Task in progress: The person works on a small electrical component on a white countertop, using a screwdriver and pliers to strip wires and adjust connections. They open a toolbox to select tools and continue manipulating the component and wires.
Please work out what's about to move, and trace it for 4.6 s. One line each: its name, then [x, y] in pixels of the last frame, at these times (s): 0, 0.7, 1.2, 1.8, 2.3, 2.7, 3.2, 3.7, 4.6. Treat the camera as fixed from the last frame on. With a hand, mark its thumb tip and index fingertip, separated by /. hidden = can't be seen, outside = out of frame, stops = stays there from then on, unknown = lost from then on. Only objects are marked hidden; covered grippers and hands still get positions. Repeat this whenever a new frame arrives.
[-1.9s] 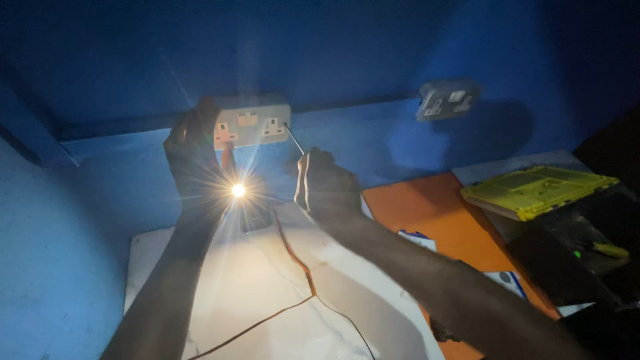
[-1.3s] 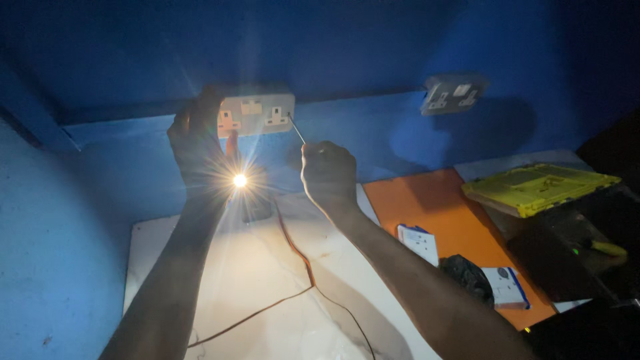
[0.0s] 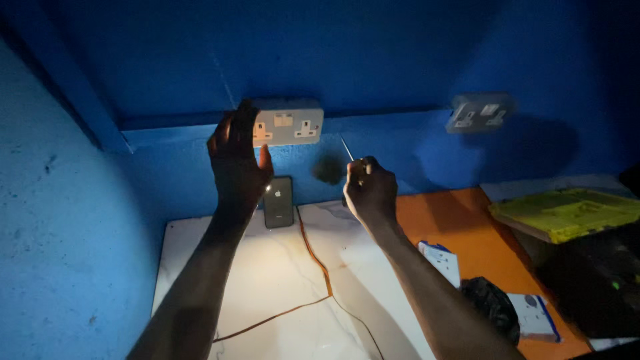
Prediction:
yellow-handled screwdriver: [353, 160] [399, 316] outside outside [639, 338] outside outside outside outside
left hand: [262, 150]/[250, 111] [364, 266]/[366, 265] [396, 337]/[403, 341] outside [627, 321]/[632, 326] outside outside outside outside
right hand: [351, 164]/[355, 171] [400, 296]/[381, 309] outside outside outside outside outside outside outside

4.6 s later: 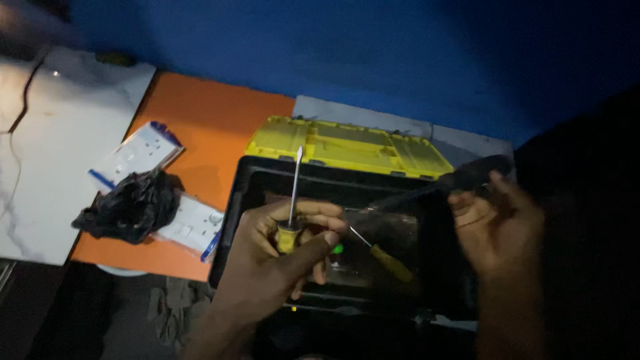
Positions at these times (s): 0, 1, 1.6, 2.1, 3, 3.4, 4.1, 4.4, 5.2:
yellow-handled screwdriver: [289, 228] hidden hidden hidden [277, 241] [295, 249] [283, 239] [287, 287] [286, 300]
black and red screwdriver: [455, 181] [428, 206] [474, 233] [480, 227] [458, 201] [448, 196] [439, 220] [438, 224] [422, 229]
black and red screwdriver: hidden [281, 204] [309, 210] [308, 210] [305, 210] [321, 195] [310, 207] [282, 233] [293, 239]
left hand: [333, 234]/[341, 216] [285, 246]/[269, 229] [302, 225]/[298, 219] [293, 231]/[289, 226] [319, 252]/[321, 232] [327, 218]/[338, 202] [316, 211]/[320, 221] [278, 255]/[289, 227] [298, 253]/[303, 237]
right hand: [495, 174]/[488, 177] [430, 207]/[431, 183] [494, 228]/[491, 205] [500, 225]/[495, 201] [485, 188]/[470, 185] [489, 190]/[466, 193] [473, 214]/[457, 220] [480, 219]/[463, 223] [449, 234]/[432, 229]

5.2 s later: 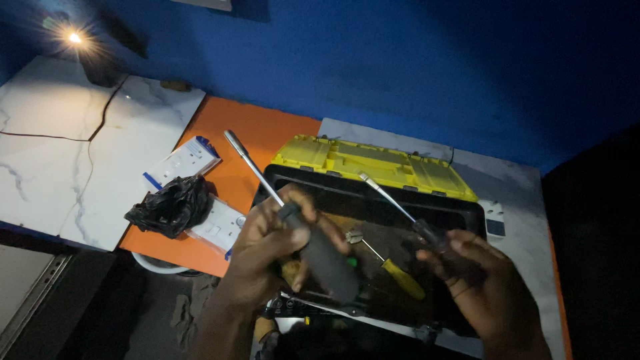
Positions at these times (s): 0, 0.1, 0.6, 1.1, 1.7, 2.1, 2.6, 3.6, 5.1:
yellow-handled screwdriver: [290, 268] [284, 234] [293, 232] [291, 214] [276, 202] [285, 212] [308, 216] [339, 240] outside
black and red screwdriver: [432, 238] [431, 242] [433, 257] [428, 267] [399, 286] [393, 325] [391, 320] [400, 328] [38, 210]
black and red screwdriver: [307, 235] [315, 225] [327, 226] [311, 229] [298, 214] [305, 213] [327, 218] [351, 238] outside
left hand: [302, 230]/[308, 219] [318, 218]/[319, 221] [338, 220]/[337, 233] [313, 207]/[315, 225] [292, 197]/[306, 197] [298, 203]/[310, 197] [321, 209]/[330, 211] [350, 234]/[360, 238] outside/[2, 153]
right hand: [457, 243]/[442, 239] [450, 249]/[434, 237] [444, 262]/[423, 240] [425, 257]/[411, 247] [399, 276]/[371, 263] [376, 331]/[366, 279] [378, 324]/[367, 280] [382, 281]/[375, 286] [23, 188]/[62, 158]

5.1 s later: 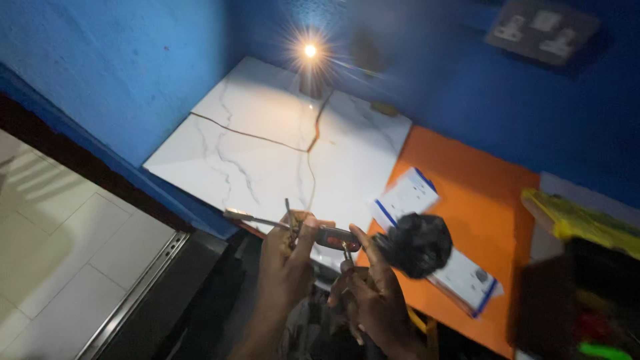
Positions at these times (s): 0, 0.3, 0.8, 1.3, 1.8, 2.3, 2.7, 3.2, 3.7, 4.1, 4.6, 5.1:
yellow-handled screwdriver: [292, 228] [238, 211] [200, 205] [225, 201] [268, 167] [259, 169] [265, 175] stops
black and red screwdriver: [357, 290] [294, 271] [261, 243] [308, 198] [296, 216] [314, 223] [301, 212] [294, 203] [297, 239] [288, 256] [283, 238] [283, 229]
black and red screwdriver: [310, 234] [255, 208] [213, 176] [240, 184] [287, 190] [306, 192] [289, 185] [266, 204] [260, 206] [264, 210] [267, 208] [272, 210]
left hand: [311, 221]/[325, 228] [263, 204]/[268, 205] [207, 166]/[216, 169] [244, 176]/[245, 185] [272, 177]/[270, 169] [271, 170]/[283, 166] [278, 163]/[281, 159] [259, 200]/[264, 203] [266, 206]/[260, 218] [267, 209]/[257, 222] [268, 210]/[254, 223] [270, 209]/[263, 225]
right hand: [347, 267]/[354, 227] [295, 219]/[313, 199] [263, 229]/[252, 235] [289, 193]/[300, 186] [277, 201]/[287, 205] [294, 206]/[304, 211] [282, 202]/[286, 203] [269, 208]/[280, 197] [282, 249]/[302, 240] [278, 262]/[293, 256] [272, 249]/[286, 239] [270, 238]/[290, 227]

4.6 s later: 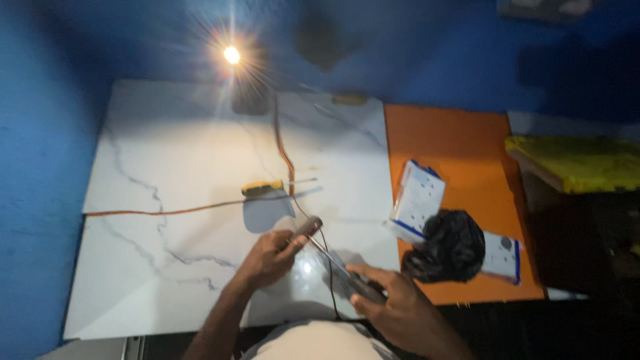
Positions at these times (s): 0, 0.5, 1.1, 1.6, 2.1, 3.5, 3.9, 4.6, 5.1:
black and red screwdriver: [355, 278] [361, 274] [348, 254] [356, 254] [343, 259] [379, 315] [391, 327] [363, 288] [386, 257]
black and red screwdriver: [300, 234] [305, 233] [305, 237] [305, 236] [305, 236] [315, 264] [327, 279] [290, 244] [322, 262]
left hand: [304, 237]/[290, 256] [305, 235]/[299, 253] [307, 242]/[293, 251] [307, 247]/[293, 249] [310, 245]/[294, 249] [315, 264]/[316, 271] [326, 275]/[331, 287] [297, 247]/[298, 253] [325, 261]/[330, 268]
right hand: [357, 302]/[353, 274] [358, 295]/[361, 264] [351, 268]/[358, 263] [357, 259]/[361, 252] [348, 274]/[351, 271] [388, 328]/[376, 304] [397, 333]/[386, 319] [372, 301]/[366, 299] [371, 264]/[370, 268]

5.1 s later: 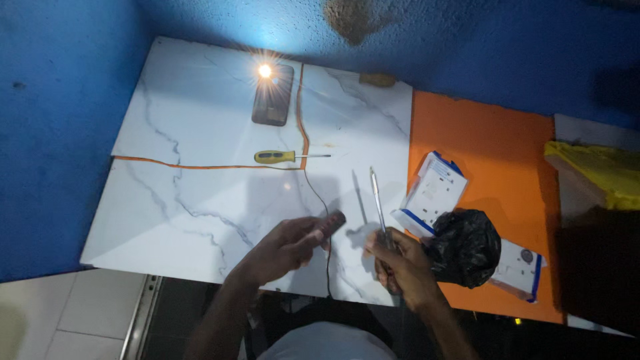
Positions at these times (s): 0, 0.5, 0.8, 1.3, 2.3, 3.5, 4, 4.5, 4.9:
black and red screwdriver: [387, 240] [366, 228] [377, 231] [379, 228] [363, 219] [365, 260] [356, 233] [348, 216] [355, 215]
black and red screwdriver: [320, 232] [323, 243] [332, 245] [321, 219] [306, 205] [313, 205] [312, 184] [315, 171] [314, 174]
left hand: [322, 230]/[328, 241] [335, 249]/[334, 254] [339, 254]/[336, 254] [328, 231]/[325, 208] [313, 215]/[310, 205] [320, 214]/[311, 214] [317, 192]/[310, 188] [320, 180]/[312, 173] [316, 185]/[306, 178]
right hand: [370, 244]/[370, 249] [346, 240]/[339, 233] [351, 243]/[348, 238] [354, 234]/[353, 237] [345, 243]/[347, 222] [356, 278]/[363, 250] [352, 248]/[354, 231] [343, 219]/[350, 222] [350, 227]/[354, 219]

